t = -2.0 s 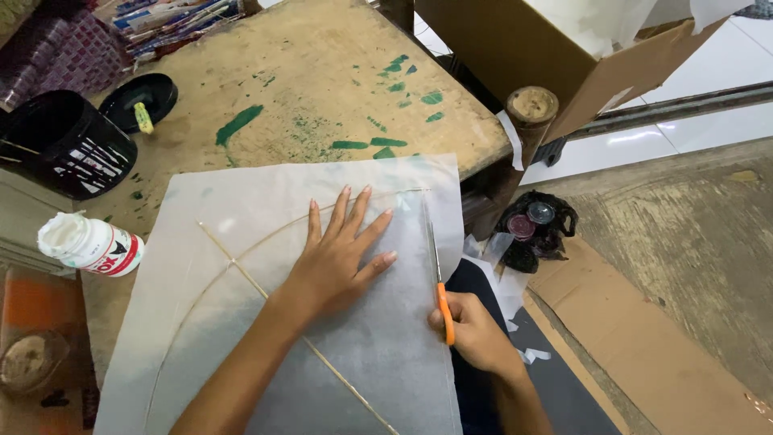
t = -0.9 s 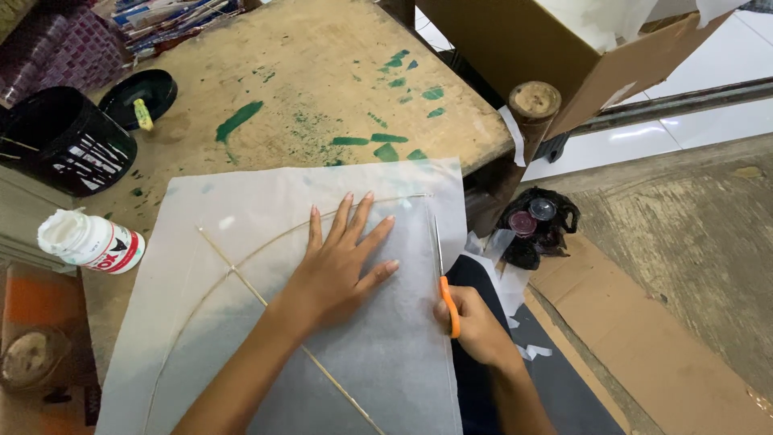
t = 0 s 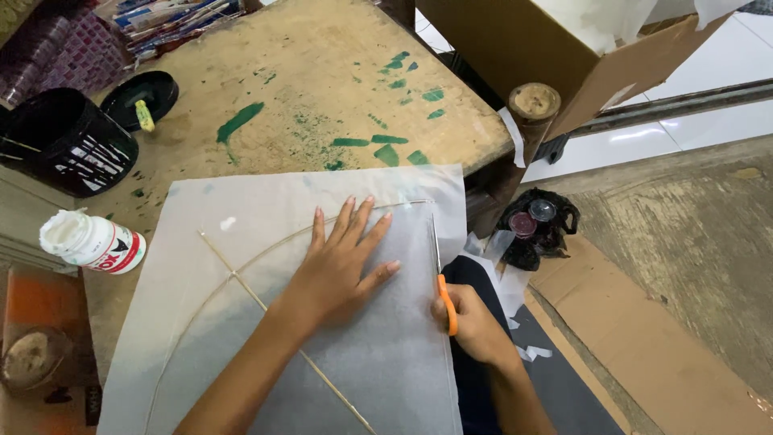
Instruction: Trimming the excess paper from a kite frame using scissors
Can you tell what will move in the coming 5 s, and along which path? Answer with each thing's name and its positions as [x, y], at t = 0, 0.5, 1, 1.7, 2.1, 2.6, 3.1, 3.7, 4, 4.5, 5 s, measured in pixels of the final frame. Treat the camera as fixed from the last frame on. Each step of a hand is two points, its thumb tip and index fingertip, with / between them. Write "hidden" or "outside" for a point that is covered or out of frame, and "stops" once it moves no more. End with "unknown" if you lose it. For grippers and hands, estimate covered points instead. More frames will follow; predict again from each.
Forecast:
orange-handled scissors: [440, 274] [438, 271] [440, 265] [439, 260] [438, 262] [438, 256] [439, 251] [442, 249] stops
left hand: [395, 268]/[385, 216] [394, 267]/[386, 217] [397, 270]/[389, 223] [401, 271]/[393, 226] [399, 251]/[382, 201] [400, 258]/[379, 210] stops
right hand: [430, 301]/[441, 323] [426, 298]/[442, 323] [432, 292]/[442, 317] [425, 291]/[444, 308] [419, 294]/[444, 310] [418, 282]/[443, 304] [426, 275]/[440, 297] [427, 280]/[445, 295] [428, 271]/[445, 291] stops

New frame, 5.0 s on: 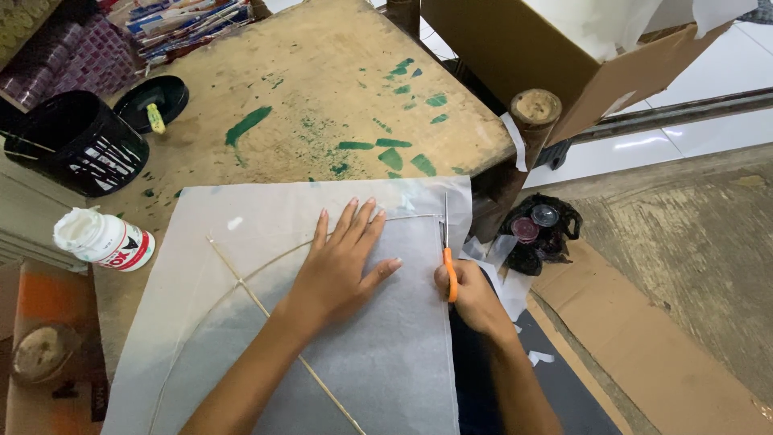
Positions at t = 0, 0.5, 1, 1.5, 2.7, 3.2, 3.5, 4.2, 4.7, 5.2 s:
orange-handled scissors: [447, 248] [444, 248] [449, 243] [458, 257] [455, 236] [451, 219] [445, 212] [437, 137] [417, 83] [455, 105]
white paper kite with bamboo frame: [296, 334] [294, 334] [295, 333] [291, 335] [287, 327] [286, 312] [291, 309] [302, 246] [289, 191] [296, 171]
left hand: [403, 260]/[384, 214] [402, 260]/[383, 214] [400, 257]/[383, 212] [402, 260]/[388, 214] [388, 244]/[382, 205] [373, 225]/[372, 193] [325, 221]/[327, 200] [316, 142]/[333, 134] [308, 90]/[322, 79] [351, 82]/[363, 73]
right hand: [431, 275]/[451, 295] [429, 276]/[446, 297] [438, 267]/[457, 290] [449, 284]/[457, 311] [445, 266]/[463, 286] [442, 244]/[457, 271] [437, 237]/[455, 266] [425, 167]/[439, 190] [400, 103]/[417, 137] [450, 111]/[446, 155]

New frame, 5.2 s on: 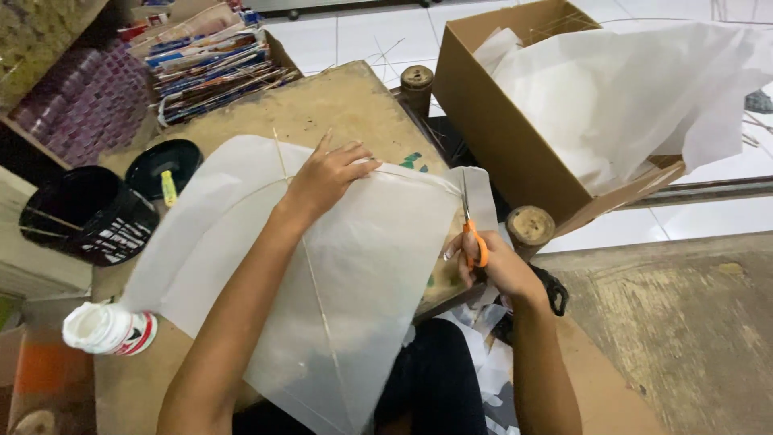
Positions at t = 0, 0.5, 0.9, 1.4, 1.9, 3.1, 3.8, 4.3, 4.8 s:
orange-handled scissors: [469, 221] [473, 242] [460, 243] [475, 253] [465, 275] [428, 254] [437, 289] [417, 273] [421, 280]
white paper kite with bamboo frame: [308, 256] [313, 252] [306, 259] [324, 231] [308, 218] [315, 215] [312, 214] [344, 219] [326, 208]
left hand: [369, 174]/[380, 165] [367, 182]/[355, 138] [354, 264]/[327, 224] [373, 225]/[352, 191] [344, 223]/[332, 186] [340, 245]/[328, 208] [341, 283]/[335, 241] [354, 284]/[338, 241] [317, 273]/[313, 228]
right hand: [463, 229]/[455, 263] [474, 250]/[456, 276] [463, 250]/[435, 271] [484, 254]/[447, 278] [475, 292]/[441, 304] [425, 267]/[398, 277] [436, 311]/[413, 311] [413, 294]/[389, 292] [418, 303]/[394, 298]

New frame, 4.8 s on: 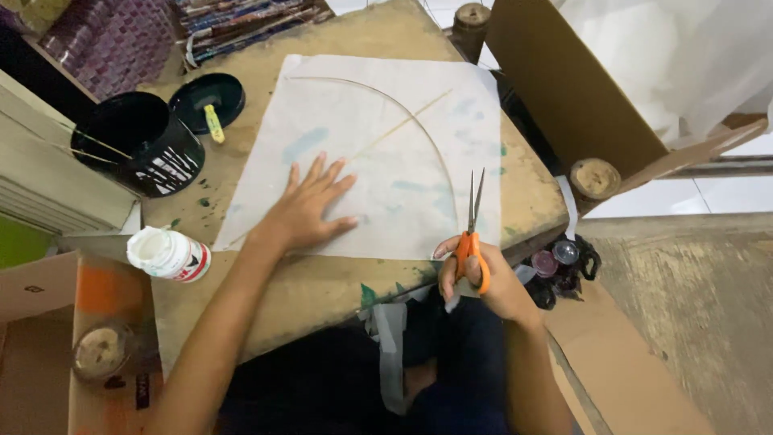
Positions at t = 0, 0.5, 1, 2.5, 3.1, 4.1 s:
orange-handled scissors: [470, 234] [473, 287] [450, 308] [448, 304] stops
left hand: [356, 224]/[353, 180] [408, 238]/[407, 198] [419, 252]/[419, 212] [422, 258]/[418, 222] [423, 251]/[420, 219] [423, 252]/[422, 224]
right hand: [468, 255]/[437, 253] [479, 320]/[438, 301] [451, 333]/[424, 333] [438, 330]/[427, 337] stops

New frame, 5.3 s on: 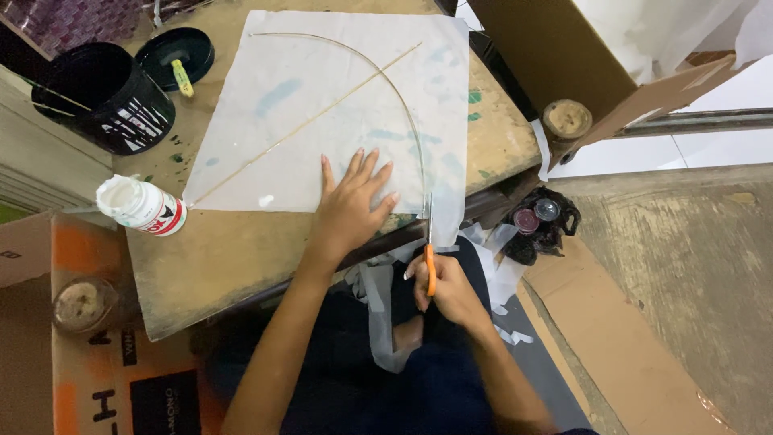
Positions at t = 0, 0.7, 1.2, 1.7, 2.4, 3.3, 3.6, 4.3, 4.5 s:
orange-handled scissors: [429, 244] [430, 246] [437, 255] [443, 253] [450, 256] stops
white paper kite with bamboo frame: [342, 115] [341, 117] [340, 133] [336, 139] [329, 147] stops
left hand: [396, 194]/[392, 168] [398, 197]/[392, 170] [405, 220]/[395, 186] [409, 224]/[398, 190] [410, 215]/[406, 187] stops
right hand: [413, 271]/[410, 281] [418, 272]/[412, 283] [430, 274]/[418, 289] [434, 276]/[422, 288] [452, 273]/[434, 291] [446, 274]/[439, 288] stops

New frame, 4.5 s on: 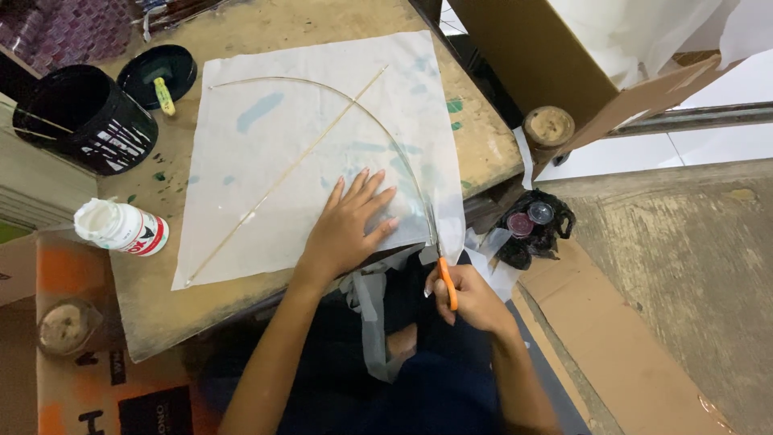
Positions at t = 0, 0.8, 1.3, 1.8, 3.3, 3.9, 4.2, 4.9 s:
white paper kite with bamboo frame: [315, 158] [312, 164] [313, 165] [313, 171] [309, 173] [309, 174] [309, 178] [309, 182]
left hand: [399, 220]/[396, 190] [397, 230]/[396, 197] [397, 233]/[397, 197] [396, 241]/[396, 205] [394, 228]/[389, 189] [394, 227]/[389, 190] [395, 234]/[390, 196] [395, 243]/[391, 203]
right hand: [431, 284]/[430, 300] [431, 279]/[426, 283] [429, 279]/[426, 285] [430, 275]/[424, 283] [429, 277]/[422, 290] [424, 278]/[425, 294] [424, 278]/[428, 299] [421, 286]/[429, 304]

